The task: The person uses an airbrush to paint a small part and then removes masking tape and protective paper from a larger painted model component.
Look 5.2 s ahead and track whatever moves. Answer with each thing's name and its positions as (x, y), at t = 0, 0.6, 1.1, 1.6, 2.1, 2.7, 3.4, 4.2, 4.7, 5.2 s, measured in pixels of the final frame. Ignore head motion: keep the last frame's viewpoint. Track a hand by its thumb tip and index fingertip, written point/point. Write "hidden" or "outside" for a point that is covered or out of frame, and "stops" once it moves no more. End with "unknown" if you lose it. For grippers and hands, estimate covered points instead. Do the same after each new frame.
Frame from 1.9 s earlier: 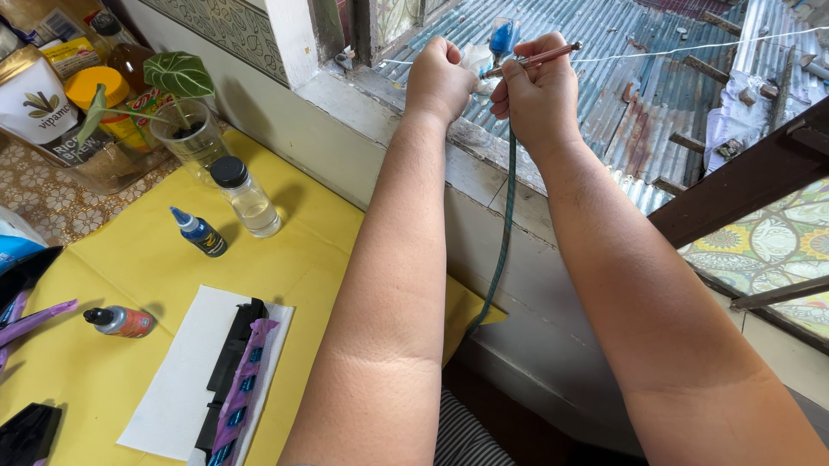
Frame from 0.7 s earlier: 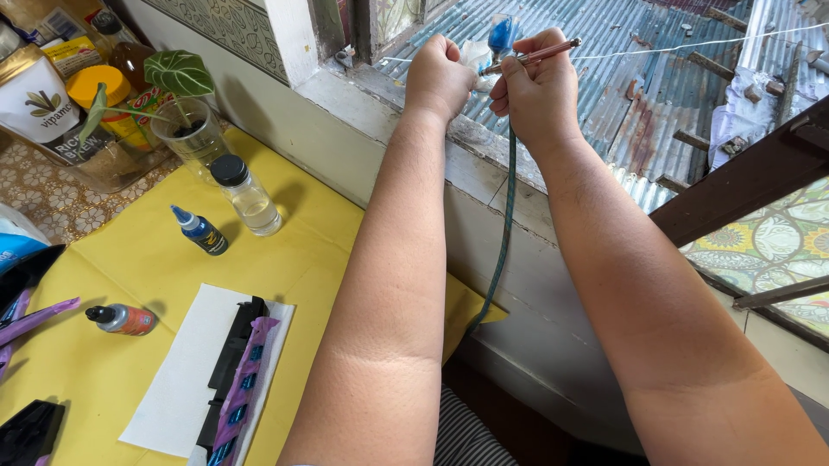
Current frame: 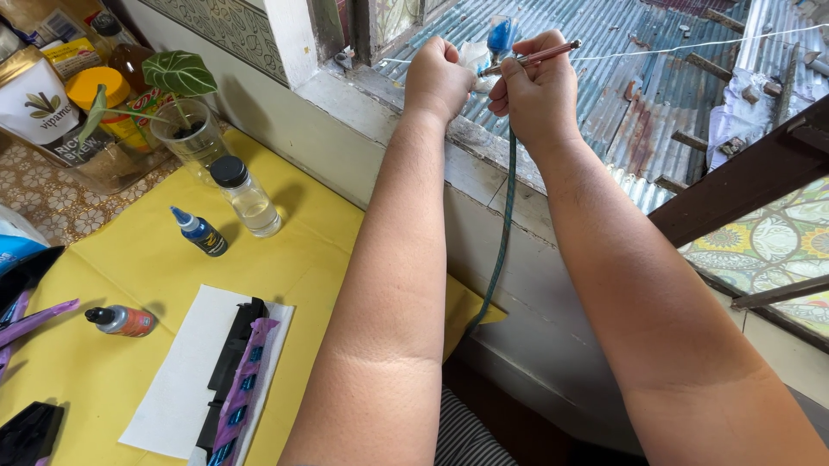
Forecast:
airbrush with blue paint cup: (525, 60) (525, 60) (544, 50) (539, 51) stops
left hand: (461, 83)/(452, 67) (462, 82)/(453, 66) (455, 78)/(462, 58) (468, 75)/(464, 52) stops
right hand: (509, 62)/(517, 55) (510, 62)/(519, 55) (528, 50)/(529, 40) (523, 54)/(525, 46) (521, 55)/(524, 48) (521, 56)/(525, 50) (523, 51)/(521, 40) (518, 54)/(522, 47) (524, 48)/(521, 42) (522, 50)/(527, 42)

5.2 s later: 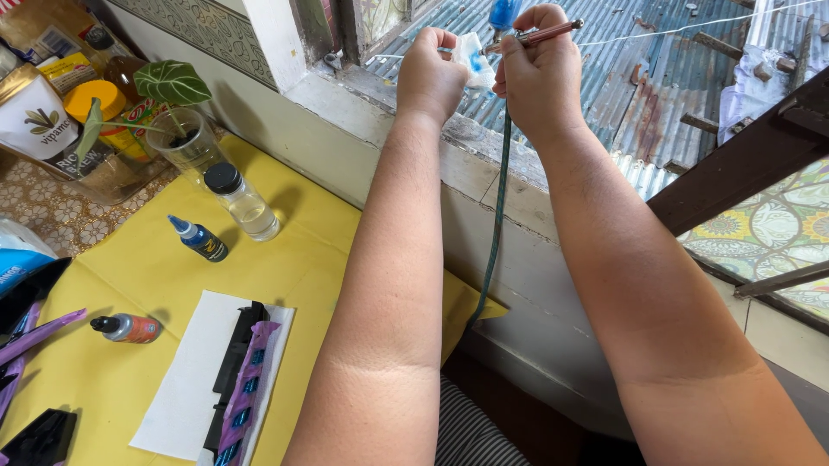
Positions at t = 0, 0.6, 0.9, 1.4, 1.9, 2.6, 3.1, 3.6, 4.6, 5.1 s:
crumpled blue-stained tissue: (471, 61) (471, 59) (465, 55) (465, 50) (466, 49) (468, 47) (469, 47) (472, 46) (471, 46) (462, 40)
left hand: (452, 78)/(458, 46) (452, 77)/(458, 49) (440, 60)/(451, 43) (446, 52)/(457, 42) (448, 54)/(458, 45) (448, 53)/(457, 49) (449, 51)/(456, 51) (450, 53)/(456, 53) (452, 53)/(459, 50) (438, 49)/(440, 52)

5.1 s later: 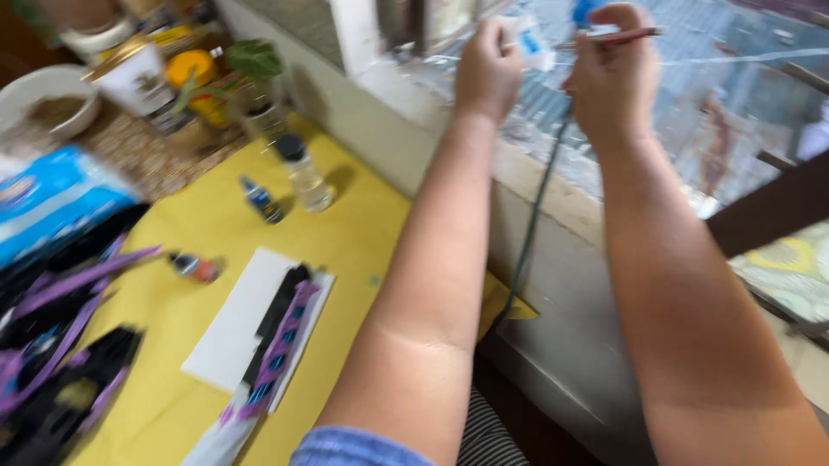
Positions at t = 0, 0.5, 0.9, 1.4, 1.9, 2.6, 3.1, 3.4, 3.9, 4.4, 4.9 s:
airbrush with blue paint cup: (606, 36) (575, 69) (547, 97) (514, 221) (507, 240) (381, 37) (381, 21) (382, 23) (388, 28) hidden hidden
crumpled blue-stained tissue: (528, 43) (395, 130) (342, 236) (355, 229) stops
left hand: (504, 48)/(505, 52) (379, 144)/(382, 134) (308, 246)/(330, 236) (298, 315)/(289, 299) outside outside outside outside outside outside outside/(193, 443)
right hand: (583, 40)/(590, 24) (579, 53)/(571, 85) (516, 76)/(532, 102) (506, 209)/(491, 205) (500, 228)/(477, 227) (401, 42)/(391, 31) (407, 24)/(395, 19) (399, 30)/(395, 26) (399, 29)/(400, 14) (431, 99)/(430, 125) (359, 310)/(363, 331)

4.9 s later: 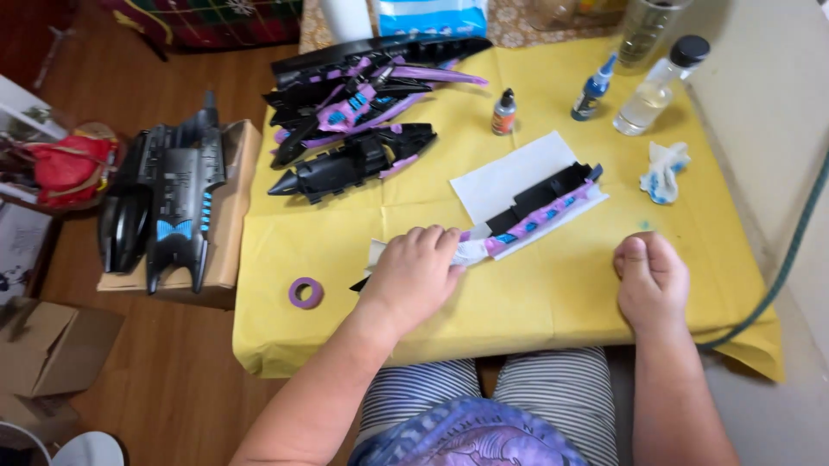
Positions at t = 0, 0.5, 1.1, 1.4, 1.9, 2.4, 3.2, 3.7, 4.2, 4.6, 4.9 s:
long black model part with purple tape: (378, 52) (378, 52) (378, 52) (384, 52) (384, 55) outside (587, 220) (665, 240) (552, 307) (541, 280) (534, 277)
left hand: (459, 269)/(457, 238) (454, 276)/(456, 243) (333, 111)/(332, 91) (312, 93)/(303, 66) (292, 76)/(291, 69) (245, 73)/(250, 44) (544, 376)/(553, 375) (537, 369)/(534, 353) (444, 342)/(449, 339) (443, 303)/(446, 289) (432, 294)/(430, 278)
right hand: (634, 241)/(621, 260) (609, 249)/(620, 260) (625, 246)/(625, 240) (621, 247)/(620, 241) (624, 248)/(623, 241) (633, 241)/(638, 235) (559, 329)/(582, 249) (559, 316)/(608, 270) (711, 259)/(741, 237) (656, 244)/(666, 237) (646, 242)/(654, 238)

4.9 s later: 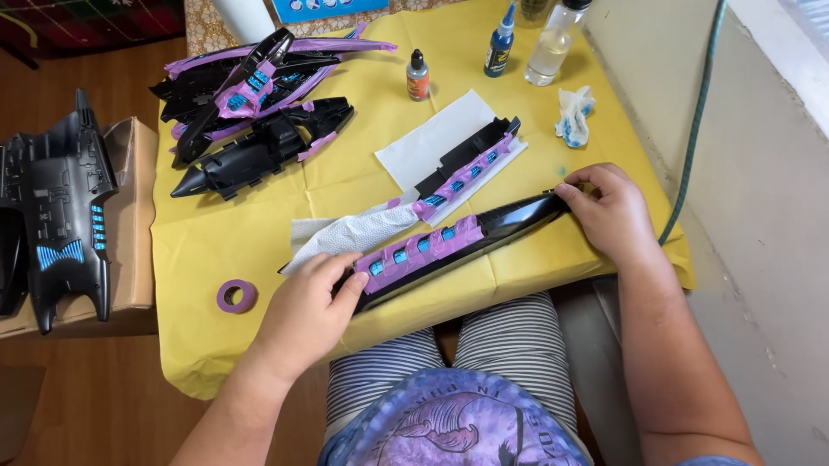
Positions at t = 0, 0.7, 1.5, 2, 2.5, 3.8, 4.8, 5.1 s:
black model part with purple tape and white paper wrap: (426, 206) (423, 206) (382, 191) (377, 190) (377, 192) (377, 190) (386, 196) (386, 195)
left hand: (363, 273)/(360, 257) (385, 236)/(381, 211) (343, 235)/(343, 204) (338, 232)/(338, 202) (339, 233)/(337, 204) (321, 241)/(328, 212) (333, 236)/(331, 204) (333, 231)/(330, 202)
right hand: (563, 186)/(570, 181) (591, 183)/(594, 172) (588, 185)/(591, 174) (589, 187)/(591, 177) (590, 185)/(592, 176) (506, 141)/(519, 126) (510, 149)/(512, 152) (512, 149)/(516, 151)

